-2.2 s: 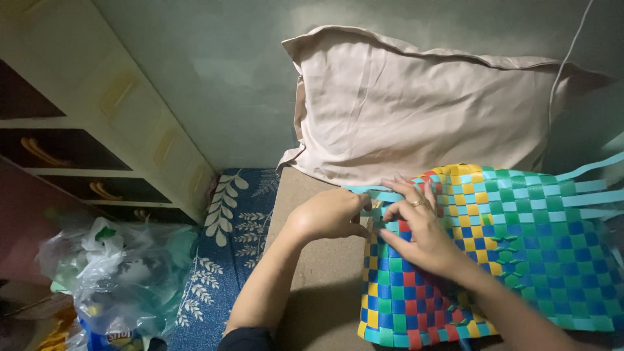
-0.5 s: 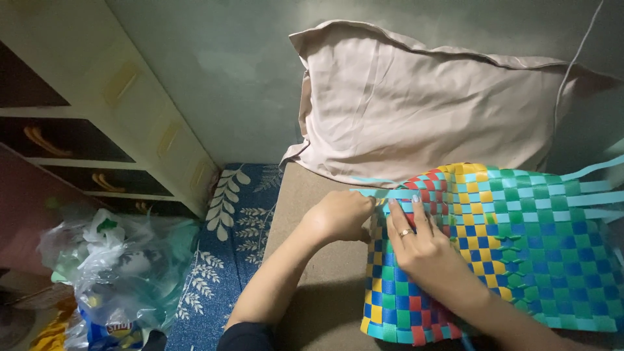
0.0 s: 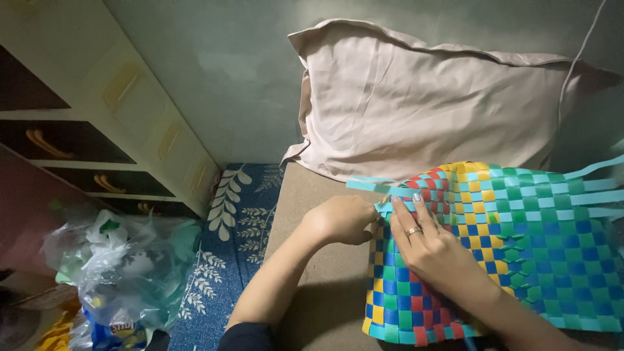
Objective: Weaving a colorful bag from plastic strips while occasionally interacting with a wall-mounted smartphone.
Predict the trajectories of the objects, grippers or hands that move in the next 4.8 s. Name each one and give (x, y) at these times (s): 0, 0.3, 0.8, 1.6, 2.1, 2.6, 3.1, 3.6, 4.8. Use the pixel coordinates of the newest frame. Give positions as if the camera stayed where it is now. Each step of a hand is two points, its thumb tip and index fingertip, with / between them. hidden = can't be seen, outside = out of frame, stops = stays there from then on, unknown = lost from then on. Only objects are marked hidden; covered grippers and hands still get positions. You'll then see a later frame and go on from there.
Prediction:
colorful woven plastic bag: (489, 253) (488, 254) (498, 259) (506, 264) (503, 260) (502, 260) (504, 261) (506, 259) (515, 268)
left hand: (371, 234)/(366, 229) (373, 237)/(365, 226) (376, 237)/(368, 236) (376, 242)/(367, 232) (376, 241)/(364, 235) (376, 241)/(368, 236) (381, 246)/(369, 231) (382, 246)/(370, 229) (386, 255)/(371, 236)
right hand: (416, 224)/(393, 214) (411, 226)/(406, 208) (412, 227)/(390, 213) (419, 229)/(396, 215) (420, 226)/(396, 215) (420, 226)/(397, 215) (425, 224)/(399, 212) (422, 224)/(403, 213) (417, 243)/(394, 220)

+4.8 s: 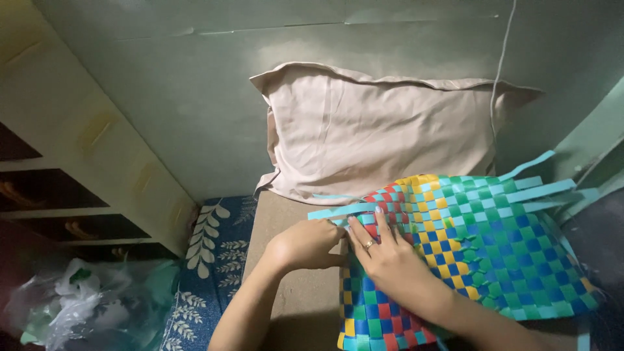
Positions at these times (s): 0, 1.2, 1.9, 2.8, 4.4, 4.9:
colorful woven plastic bag: (455, 259) (461, 267) (462, 271) (468, 308) (516, 287) (523, 296)
left hand: (347, 264)/(333, 248) (434, 296)/(431, 254) (426, 292)/(424, 243) (429, 313)/(422, 268) (432, 293)/(414, 232) (430, 297)/(411, 235)
right hand: (372, 248)/(350, 230) (594, 205)/(588, 199) (598, 276)/(591, 260) outside unknown

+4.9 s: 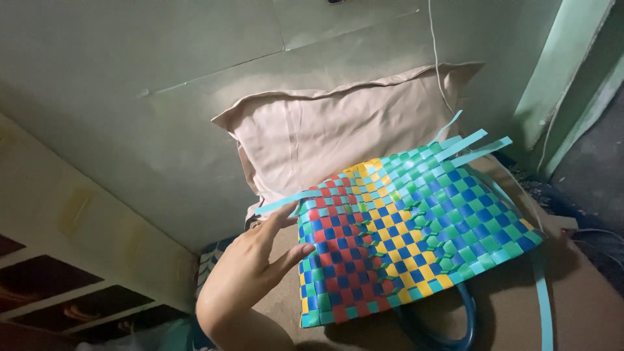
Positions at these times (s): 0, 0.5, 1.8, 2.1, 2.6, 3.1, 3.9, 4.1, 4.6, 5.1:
colorful woven plastic bag: (408, 237) (398, 226) (417, 227) (417, 227) (415, 228) (413, 224) (412, 223) (410, 220) (410, 218) (401, 212)
long light blue plastic strip: (538, 261) (538, 261) (495, 204) (486, 190) (471, 195) (465, 202) (477, 196) (475, 195) (502, 190) (499, 197)
left hand: (310, 251)/(296, 205) (333, 245)/(318, 203) (381, 245)/(379, 222) (384, 260)/(385, 221) (385, 268)/(383, 229) (386, 275)/(384, 231) (384, 259)/(378, 226) (382, 261)/(381, 228) (396, 250)/(386, 234) (374, 229)/(371, 232)

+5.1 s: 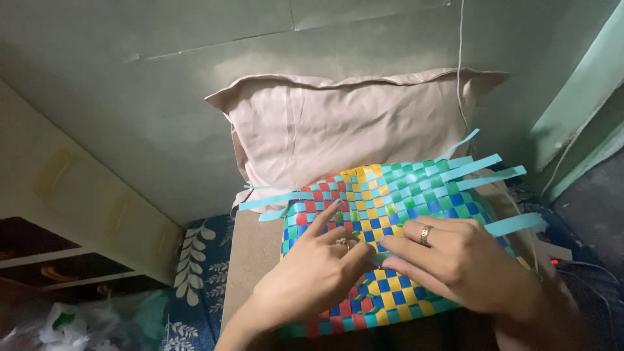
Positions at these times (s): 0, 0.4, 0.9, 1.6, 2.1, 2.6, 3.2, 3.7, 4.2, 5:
long light blue plastic strip: (497, 228) (498, 242) (491, 238) (492, 248) (493, 232) (515, 225) (513, 203) (500, 207) (494, 210) (494, 209)
left hand: (364, 259)/(360, 263) (349, 257)/(367, 247) (353, 268)/(362, 241) (339, 270)/(362, 245) (349, 271)/(367, 242) (353, 297)/(362, 291) (375, 272)/(366, 263) (365, 313)/(386, 311) (383, 303)/(397, 259) (372, 273)/(381, 255)
right hand: (386, 265)/(385, 244) (393, 264)/(378, 249) (388, 260)/(371, 240) (389, 268)/(368, 246) (404, 263)/(374, 241) (439, 282)/(400, 273) (413, 243)/(395, 222) (400, 246)/(393, 231) (399, 256)/(385, 236) (397, 253)/(383, 236)

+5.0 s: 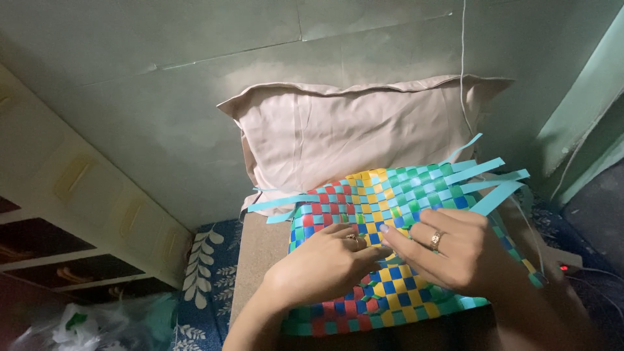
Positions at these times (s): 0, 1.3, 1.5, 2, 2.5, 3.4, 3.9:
long light blue plastic strip: (489, 203) (483, 195) (502, 195) (473, 170) (481, 161) (504, 153) (414, 100)
left hand: (376, 267)/(384, 249) (388, 308)/(375, 303) (391, 307)/(373, 304) (378, 255)/(346, 275) (371, 249)/(345, 259) (358, 268)/(376, 251) (333, 234)/(327, 245)
right hand: (398, 244)/(385, 228) (394, 244)/(385, 228) (403, 241)/(402, 221) (517, 338)/(503, 317) (452, 297)/(451, 270) (410, 290)/(421, 264) unknown

